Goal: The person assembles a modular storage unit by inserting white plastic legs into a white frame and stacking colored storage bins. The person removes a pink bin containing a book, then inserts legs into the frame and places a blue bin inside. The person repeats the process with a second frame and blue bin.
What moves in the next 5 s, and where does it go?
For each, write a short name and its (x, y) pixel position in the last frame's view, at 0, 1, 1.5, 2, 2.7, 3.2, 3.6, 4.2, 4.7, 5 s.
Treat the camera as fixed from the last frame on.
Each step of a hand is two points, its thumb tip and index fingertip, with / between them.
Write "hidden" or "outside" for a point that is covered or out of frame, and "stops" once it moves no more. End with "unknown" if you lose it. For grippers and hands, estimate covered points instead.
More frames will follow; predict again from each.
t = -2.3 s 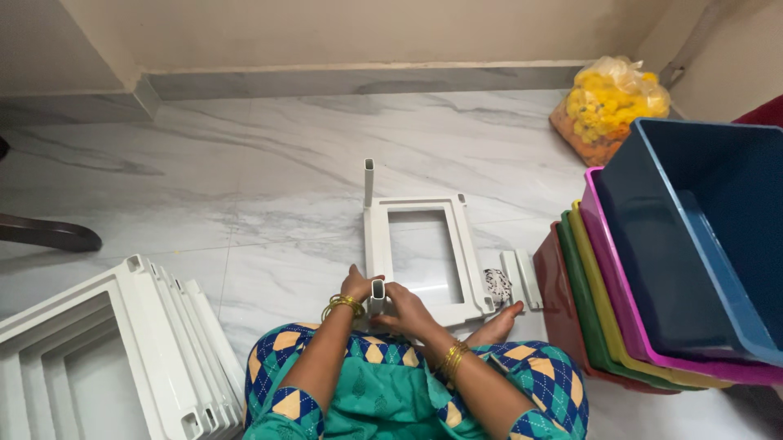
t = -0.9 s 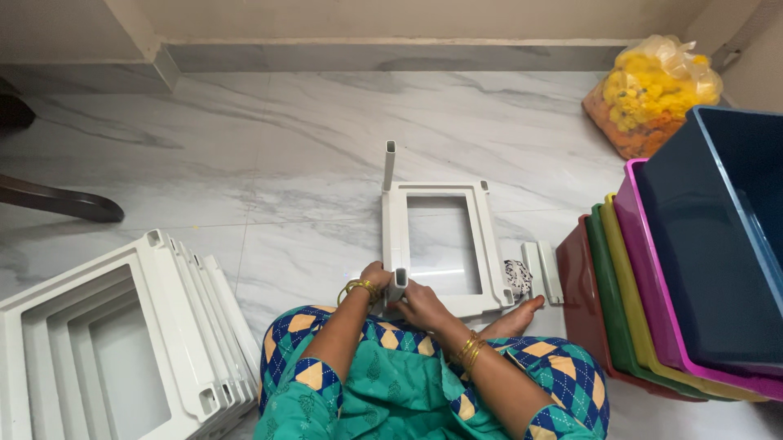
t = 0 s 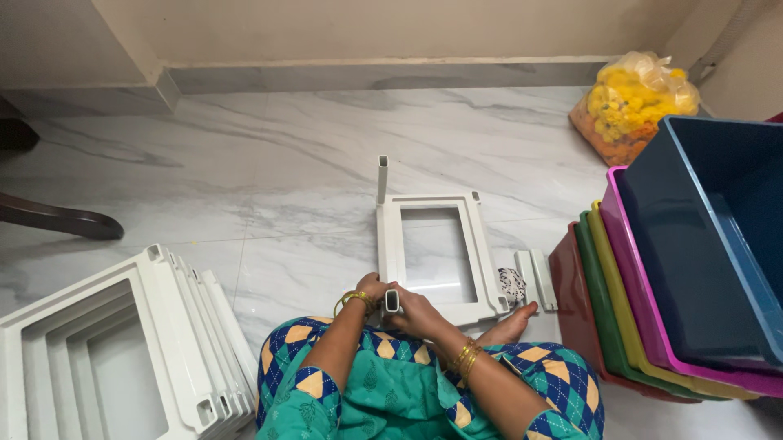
white plastic leg: (391, 304) (549, 255) (538, 270) stops
white plastic leg: (382, 180) (382, 180) (382, 180) (382, 180) (389, 183) (390, 183) (390, 182) (391, 179) (410, 161) (403, 173)
left hand: (397, 283)/(382, 281) (395, 284)/(382, 279) (394, 282)/(378, 266) (405, 283)/(386, 241) (398, 273)/(392, 247) stops
right hand: (387, 317)/(386, 291) (529, 273)/(547, 271) (527, 289)/(547, 287) (470, 247)/(474, 237) (385, 206)/(390, 179) (385, 203)/(391, 188) (385, 201)/(390, 184) (386, 200)/(390, 181) (389, 188)/(399, 174) (390, 190)/(401, 177)

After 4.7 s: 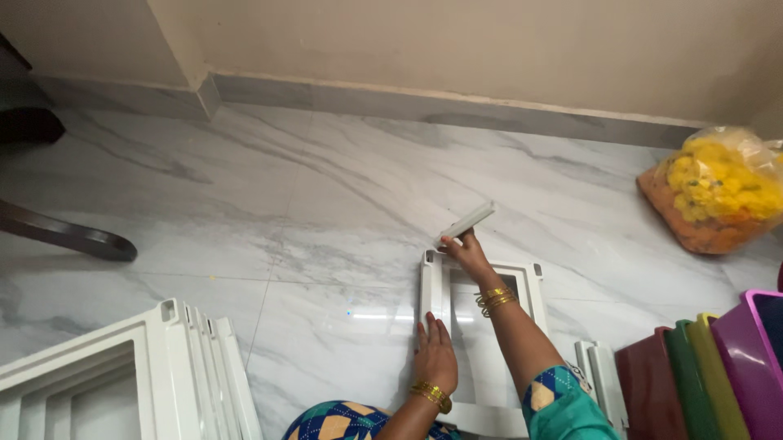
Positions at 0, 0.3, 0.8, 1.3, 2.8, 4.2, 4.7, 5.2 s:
white plastic leg: (466, 222) (456, 235) (566, 306) (612, 374) (614, 402) hidden hidden hidden
red, black and white patterned cloth: (579, 378) (579, 378) (579, 378) (579, 378) (558, 383) hidden hidden (577, 320)
left hand: (440, 352)/(436, 323) (439, 354)/(436, 321) (437, 353)/(435, 316) (437, 364)/(415, 326) (431, 367)/(404, 348) (428, 346)/(441, 348) (403, 316)/(448, 325) (411, 310)/(452, 330)
right hand: (437, 249)/(450, 233) (439, 252)/(451, 237) (546, 336)/(552, 313) (591, 394)/(615, 386) (566, 404)/(558, 382) (570, 358)/(571, 355) (585, 355)/(577, 358) (573, 340)/(601, 328)

